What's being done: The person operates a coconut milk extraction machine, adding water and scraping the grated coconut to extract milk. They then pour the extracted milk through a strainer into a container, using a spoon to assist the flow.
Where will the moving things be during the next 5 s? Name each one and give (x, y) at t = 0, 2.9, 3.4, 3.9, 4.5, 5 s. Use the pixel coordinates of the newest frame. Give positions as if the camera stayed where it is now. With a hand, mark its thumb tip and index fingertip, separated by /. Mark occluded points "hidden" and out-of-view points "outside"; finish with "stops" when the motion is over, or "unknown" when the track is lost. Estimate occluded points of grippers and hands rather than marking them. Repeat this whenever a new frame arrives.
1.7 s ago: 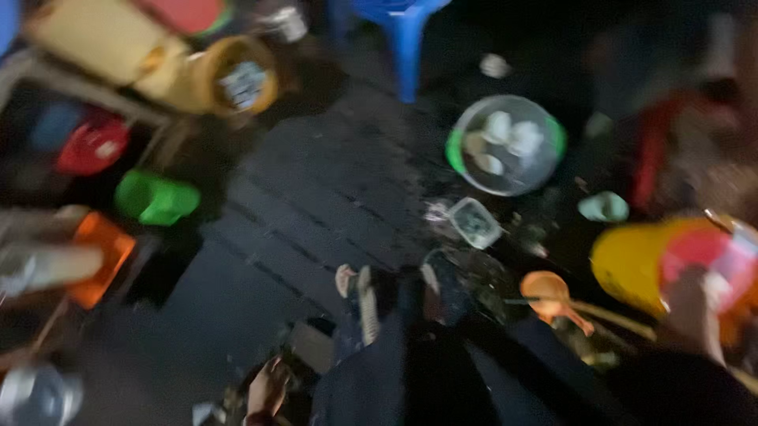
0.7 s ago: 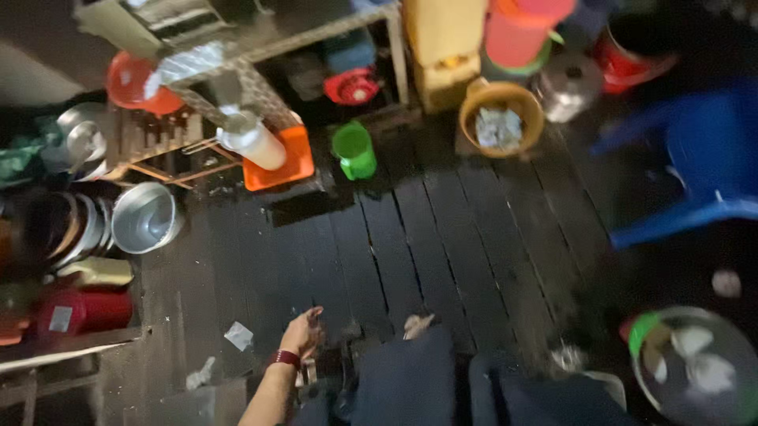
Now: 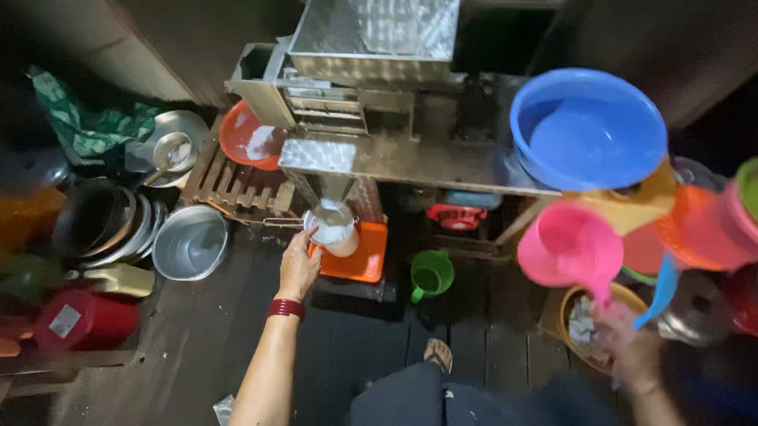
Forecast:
pink plastic water dipper: (571, 246) hidden hidden hidden (573, 45) (574, 104)
blue plastic spoon: (661, 296) hidden hidden hidden (697, 87) (608, 158)
left hand: (323, 248)/(316, 227) (325, 55)/(310, 15) (326, 56)/(311, 15) (321, 56)/(309, 13) stops

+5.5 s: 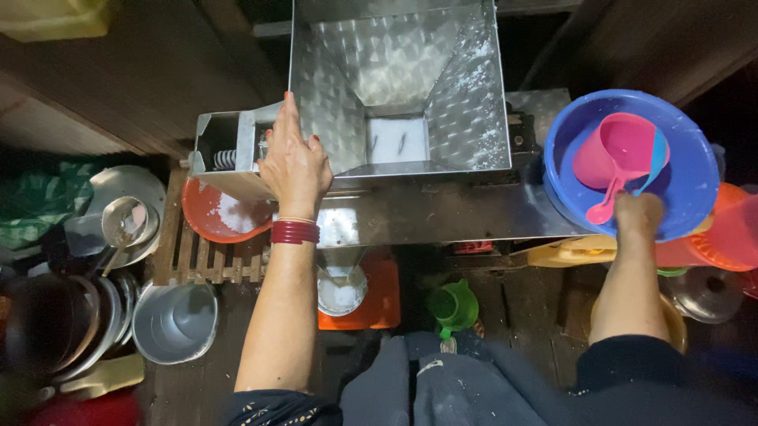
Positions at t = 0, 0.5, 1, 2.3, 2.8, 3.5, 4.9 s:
blue plastic spoon: (653, 172) (437, 94) (420, 88) (423, 101) (413, 133) (430, 101) (426, 107)
left hand: (314, 144)/(285, 93) (318, 147)/(288, 92) (320, 146)/(287, 94) (324, 140)/(290, 91) (317, 141)/(295, 93) (352, 123)/(302, 78) (337, 130)/(295, 86)
right hand: (615, 182)/(621, 191) (469, 121)/(459, 105) (421, 108)/(423, 109) (429, 125)/(428, 121) (432, 133)/(430, 133) (436, 114)/(437, 111) (434, 119)/(421, 97)

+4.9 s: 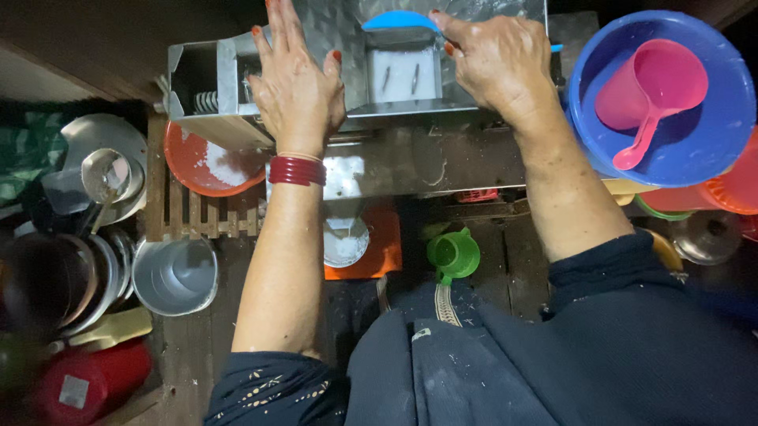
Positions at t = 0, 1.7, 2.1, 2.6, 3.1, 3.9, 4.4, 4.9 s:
blue plastic spoon: (441, 27) hidden (459, 29) (460, 28) (461, 31) hidden hidden hidden
left hand: (334, 60)/(281, 2) (364, 52)/(307, 4) (363, 56)/outside (359, 60)/outside (359, 60)/outside (359, 56)/(306, 2) (360, 56)/(310, 20) (357, 58)/(315, 31)
right hand: (451, 43)/(435, 14) (485, 44)/(477, 31) (473, 44)/(462, 17) (469, 48)/(462, 19) (469, 45)/(458, 21) (482, 45)/(474, 39) (483, 51)/(476, 44) (488, 56)/(473, 47)

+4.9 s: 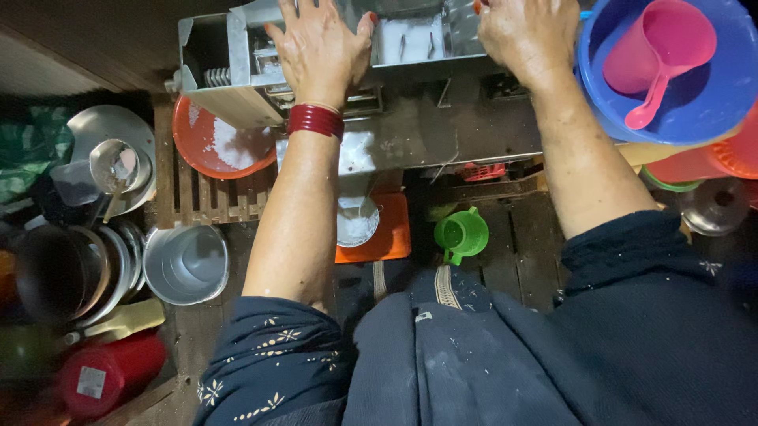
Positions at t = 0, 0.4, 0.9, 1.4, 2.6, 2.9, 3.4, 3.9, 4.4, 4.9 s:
blue plastic spoon: hidden outside outside outside (429, 24) (441, 40) outside outside (408, 7) outside
left hand: (370, 17)/outside (368, 24)/outside (359, 30)/outside (357, 30)/outside (359, 34)/outside (358, 34)/outside outside outside (394, 7)/(390, 19) (398, 2)/(396, 13)
right hand: (501, 8)/outside (484, 2)/outside (481, 7)/outside (479, 7)/outside (450, 33)/(445, 32) (445, 15)/(445, 13) outside outside outside outside

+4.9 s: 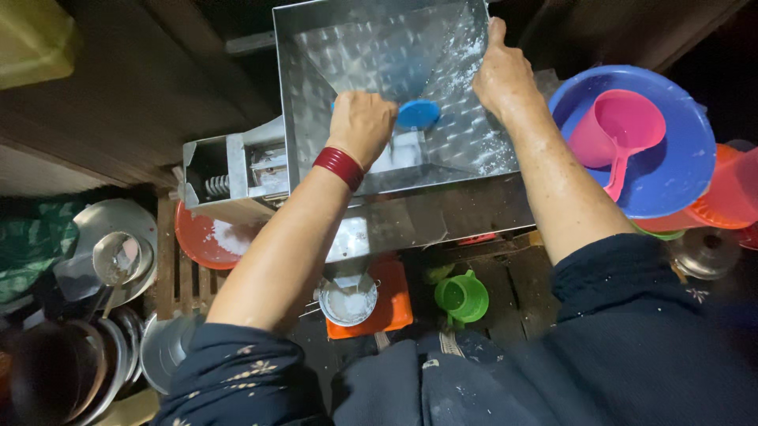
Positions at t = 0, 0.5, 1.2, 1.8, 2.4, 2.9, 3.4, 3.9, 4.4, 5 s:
blue plastic spoon: (394, 112) (400, 139) (381, 146) (356, 118) (361, 89) (390, 145) (356, 92) (399, 143) (368, 152) (366, 103)
left hand: (378, 118)/(377, 125) (380, 129)/(378, 133) (379, 132)/(375, 136) (353, 124)/(351, 126) (363, 109)/(363, 111) (383, 132)/(379, 136) (356, 113)/(355, 113) (390, 128)/(388, 132) (362, 130)/(360, 134) (370, 117)/(370, 119)

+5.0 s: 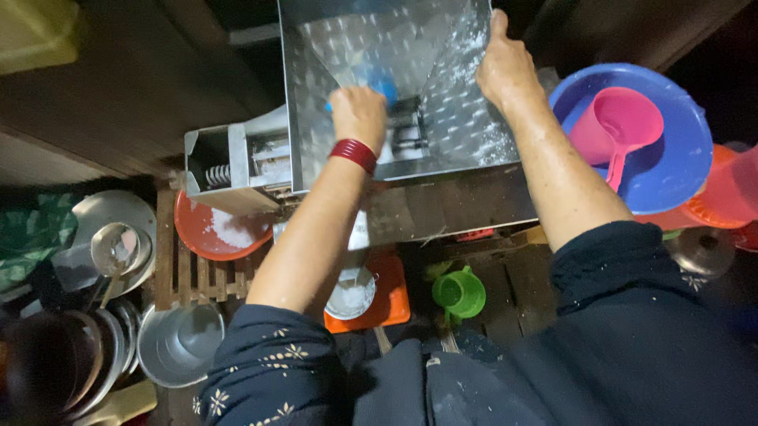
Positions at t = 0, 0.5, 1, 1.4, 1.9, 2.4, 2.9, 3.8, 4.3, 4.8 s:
blue plastic spoon: (368, 96) (378, 142) (352, 97) (378, 145) (334, 140) (344, 124) (339, 113) (385, 75) (438, 29) (415, 48)
left hand: (372, 110)/(371, 111) (369, 131)/(366, 136) (350, 108)/(351, 111) (359, 133)/(355, 139) (322, 132)/(323, 141) (327, 132)/(328, 138) (324, 133)/(325, 134) (396, 123)/(335, 83) (346, 129)/(298, 66) (325, 127)/(281, 82)
right hand: (489, 64)/(503, 10) (491, 65)/(503, 9) (486, 66)/(504, 11) (495, 58)/(500, 31) unknown

